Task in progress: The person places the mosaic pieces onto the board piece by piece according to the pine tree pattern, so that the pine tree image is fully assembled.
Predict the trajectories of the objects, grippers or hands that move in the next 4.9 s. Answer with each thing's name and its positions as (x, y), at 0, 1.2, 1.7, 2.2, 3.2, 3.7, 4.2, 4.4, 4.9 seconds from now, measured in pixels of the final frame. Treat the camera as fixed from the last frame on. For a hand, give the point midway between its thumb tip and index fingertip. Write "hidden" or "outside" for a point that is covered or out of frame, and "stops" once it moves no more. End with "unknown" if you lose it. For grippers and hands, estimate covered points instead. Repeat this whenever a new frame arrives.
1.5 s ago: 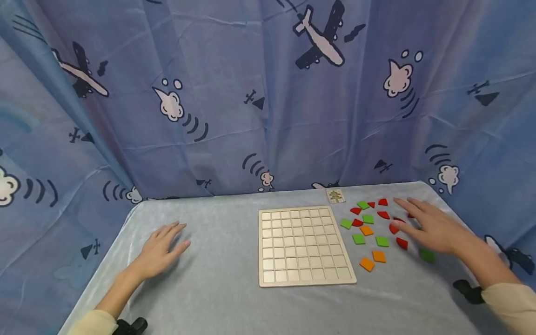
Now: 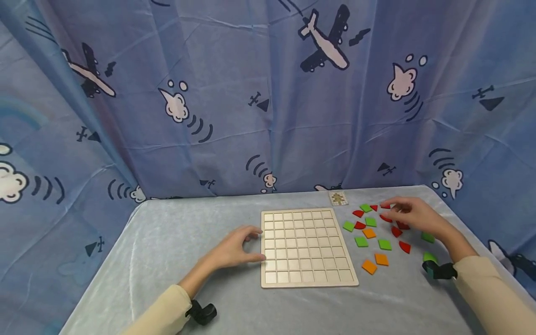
small red triangle tile: (374, 207) (374, 207) (374, 207) (374, 207) (376, 207) (371, 211) (367, 212) (365, 213) (350, 213)
right hand: (390, 211) (382, 208) (382, 208) (380, 209) (383, 209) (378, 213) (373, 214) (371, 215) (356, 215)

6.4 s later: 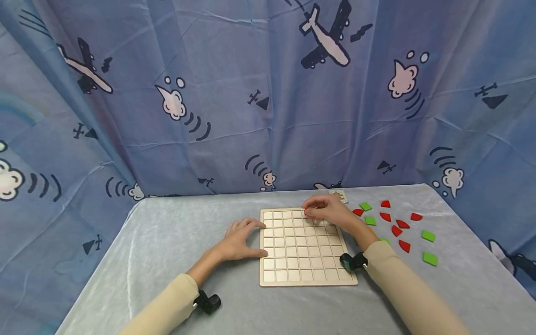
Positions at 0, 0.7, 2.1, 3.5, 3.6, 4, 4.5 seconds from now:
small red triangle tile: (306, 208) (298, 212) stops
right hand: (313, 208) (307, 209) (305, 212) (342, 206) (347, 206) (358, 206) (366, 208)

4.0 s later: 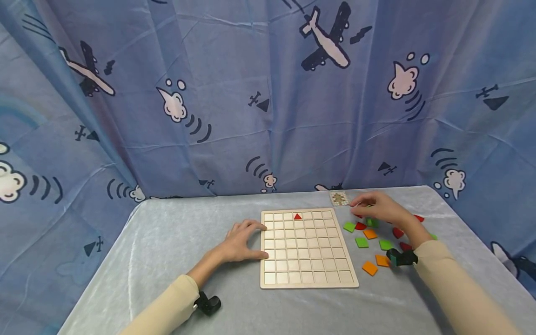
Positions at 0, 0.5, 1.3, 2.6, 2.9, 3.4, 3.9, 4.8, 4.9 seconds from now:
red quarter-circle tile: (359, 214) (359, 214) (358, 213) (362, 210) (363, 209) (354, 212) (343, 214) (317, 214) (314, 214)
right hand: (359, 208) (367, 210) (366, 214) (370, 211) (370, 212) (361, 214) (350, 215) (323, 213) (320, 213)

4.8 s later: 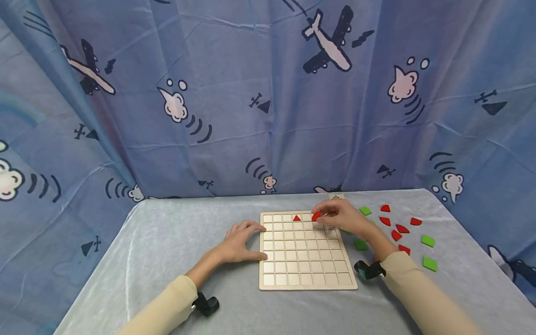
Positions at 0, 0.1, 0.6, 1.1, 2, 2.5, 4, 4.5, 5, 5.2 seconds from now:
red quarter-circle tile: (317, 217) (313, 217) (300, 219) (291, 223) stops
right hand: (323, 216) (320, 216) (310, 217) (302, 220) (299, 222) (303, 220) (300, 227) stops

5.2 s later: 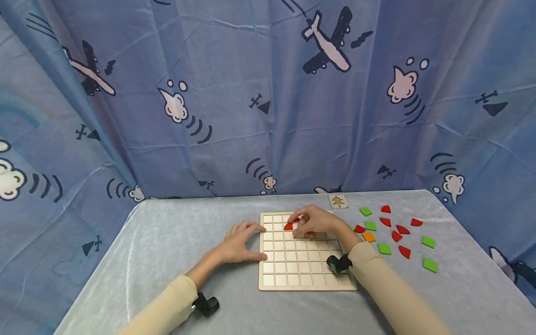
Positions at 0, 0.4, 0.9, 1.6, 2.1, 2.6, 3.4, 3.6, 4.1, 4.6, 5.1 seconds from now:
red quarter-circle tile: (359, 229) (359, 229) (359, 229) (359, 229) (359, 229) (357, 229) (359, 228) (359, 226) (355, 220) (347, 220) (340, 219)
right hand: (300, 228) (300, 228) (324, 220) (360, 222) (366, 228) (365, 230) (367, 231) (368, 228) (363, 223) (356, 219) (350, 219)

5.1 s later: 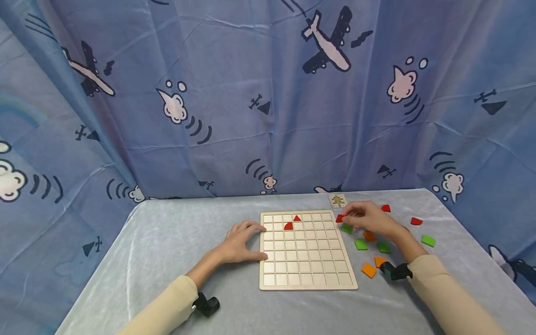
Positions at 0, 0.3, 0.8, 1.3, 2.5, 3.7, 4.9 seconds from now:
red quarter-circle tile: (340, 219) (337, 219) (327, 218) (318, 220) (308, 225) stops
right hand: (350, 219) (347, 219) (337, 217) (329, 217) (315, 220) (315, 222) (347, 219)

